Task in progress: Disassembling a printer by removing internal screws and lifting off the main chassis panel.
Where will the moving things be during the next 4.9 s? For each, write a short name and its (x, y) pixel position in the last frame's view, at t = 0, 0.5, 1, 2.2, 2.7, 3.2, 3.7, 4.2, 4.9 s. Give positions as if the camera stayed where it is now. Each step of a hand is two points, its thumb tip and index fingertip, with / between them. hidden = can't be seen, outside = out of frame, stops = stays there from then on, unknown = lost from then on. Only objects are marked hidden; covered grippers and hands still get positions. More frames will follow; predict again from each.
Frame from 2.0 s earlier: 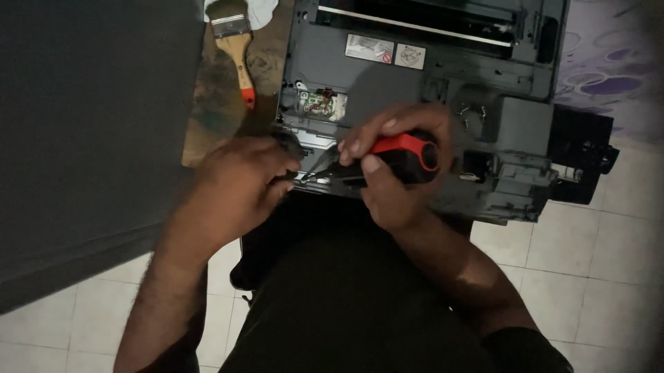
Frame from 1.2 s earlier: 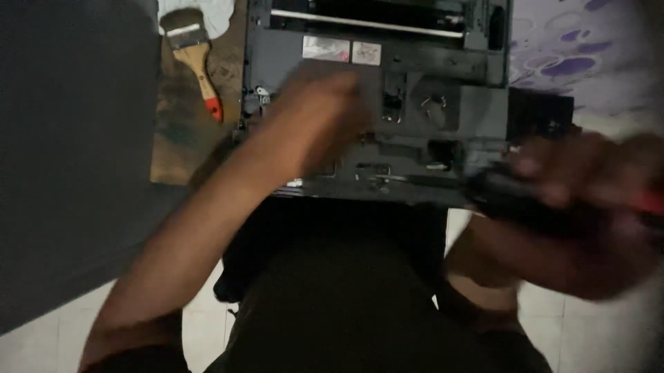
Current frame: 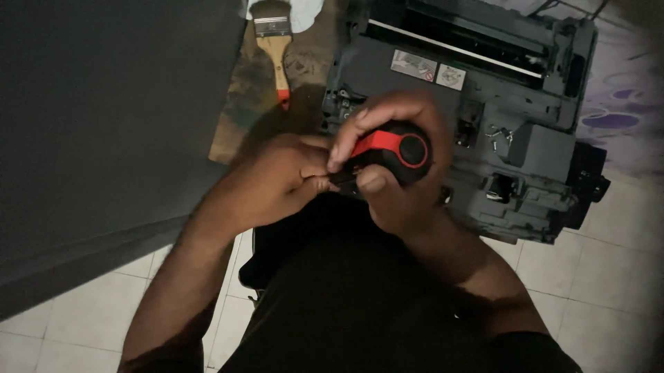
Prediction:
red and black screwdriver: (386, 153) (372, 153) (348, 160) (347, 154) (343, 157) (358, 141) (369, 139) (376, 160) (364, 145)
left hand: (334, 183)/(333, 195) (337, 182)/(315, 195) (322, 169)/(299, 177) (317, 169)/(287, 179) (324, 175)/(281, 174) (337, 172)/(325, 179) (333, 173)/(350, 170) (329, 175)/(293, 188) (332, 170)/(314, 184)
right hand: (370, 179)/(365, 125) (328, 174)/(345, 129) (300, 197)/(298, 134) (291, 161)/(309, 132) (295, 168)/(303, 141) (344, 191)/(323, 102) (316, 154)/(343, 69) (324, 171)/(335, 108) (313, 218)/(372, 72)

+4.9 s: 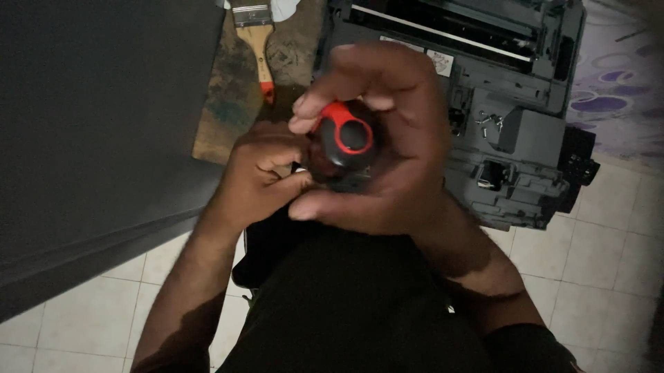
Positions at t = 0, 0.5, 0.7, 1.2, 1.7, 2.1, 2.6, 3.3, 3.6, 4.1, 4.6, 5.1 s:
red and black screwdriver: (343, 139) (349, 129) (358, 147) (350, 142) (338, 149) (342, 132) (366, 145) (400, 135) (455, 148) (553, 148) (557, 157) (541, 160)
left hand: (317, 165)/(299, 180) (322, 161)/(297, 177) (335, 171)/(316, 174) (327, 174)/(288, 177) (311, 180)/(314, 180) (323, 157)/(299, 172) (320, 172)/(325, 173) (312, 180)/(317, 156) (294, 180)/(322, 179) (294, 183)/(321, 177) (289, 182)/(314, 177) (290, 170)/(311, 171)
right hand: (294, 218)/(348, 60) (300, 182)/(349, 53) (304, 170)/(334, 62) (292, 166)/(304, 105) (291, 179)/(295, 104) (302, 162)/(318, 80) (307, 162)/(316, 92) (348, 141)/(362, 116) (422, 156)/(440, 119) (581, 137)/(583, 116) (575, 145)/(581, 125) (548, 150)/(559, 126)

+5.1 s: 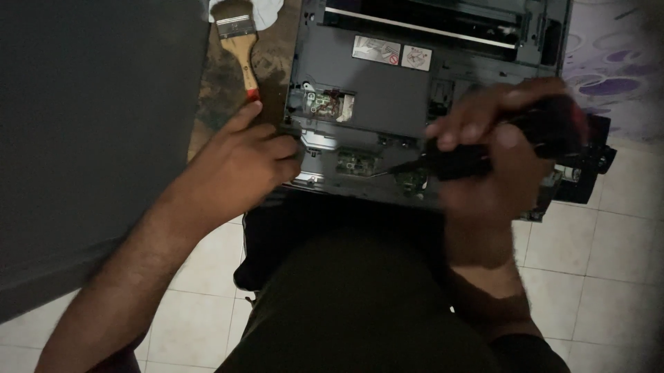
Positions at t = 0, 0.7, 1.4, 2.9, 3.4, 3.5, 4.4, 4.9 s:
red and black screwdriver: (493, 145) (370, 141) (435, 145) (352, 174) (217, 65) (220, 64) (256, 20) (256, 20)
gray plastic chassis panel: (419, 91) (419, 91) (419, 91) (419, 91) (419, 91) (419, 91) (419, 95) (394, 92)
left hand: (271, 171)/(291, 171) (295, 194)/(289, 174) (289, 171)/(280, 174) (313, 209)/(316, 171) (225, 85)/(198, 94) (230, 84)/(206, 88) (268, 97)/(252, 63) (267, 96)/(258, 63)
right hand: (498, 135)/(507, 109) (324, 147)/(337, 126) (413, 149)/(430, 119) (401, 213)/(422, 138) (600, 179)/(629, 166) (590, 173)/(626, 155) (597, 155)/(561, 133) (568, 137)/(543, 109)

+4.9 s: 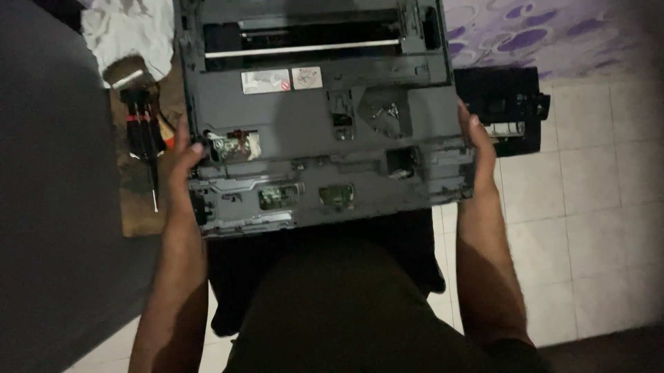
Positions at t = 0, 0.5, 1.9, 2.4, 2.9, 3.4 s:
gray plastic chassis panel: (322, 107) (324, 120) (338, 105) (388, 97) (514, 69) (618, 50)
left hand: (203, 143)/(185, 114) (213, 178)/(188, 119) (206, 153)/(183, 127) (227, 156)/(231, 113) (337, 100)/(311, 37) (434, 89)/(386, 26)
right hand: (469, 120)/(448, 95) (461, 135)/(443, 90) (500, 126)/(489, 89) (626, 110)/(571, 58) unknown

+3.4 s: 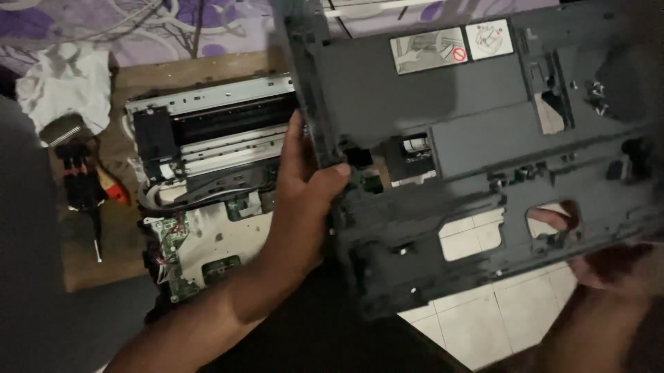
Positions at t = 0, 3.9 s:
gray plastic chassis panel: (493, 119) (451, 128)
right hand: outside (473, 164)/(478, 164)

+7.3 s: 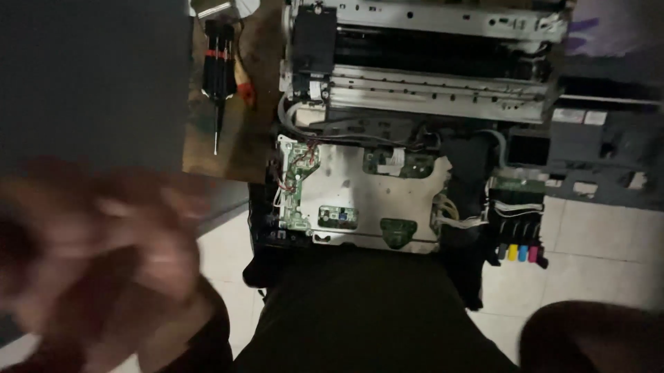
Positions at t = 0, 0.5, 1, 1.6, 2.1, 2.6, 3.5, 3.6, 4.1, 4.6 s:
printer body with exposed internals: (405, 124) (405, 124) (405, 124) (400, 133) (400, 139) (388, 153) (405, 123) (404, 139) (400, 125) (400, 122)
left hand: outside/(76, 221) outside/(20, 244) (225, 172)/(221, 145) (290, 255)/(259, 188) (285, 240)/(264, 193) (267, 233)/(235, 187) (248, 183)/(203, 156) (253, 189)/(204, 157) (248, 161)/(193, 135) (247, 159)/(192, 132)

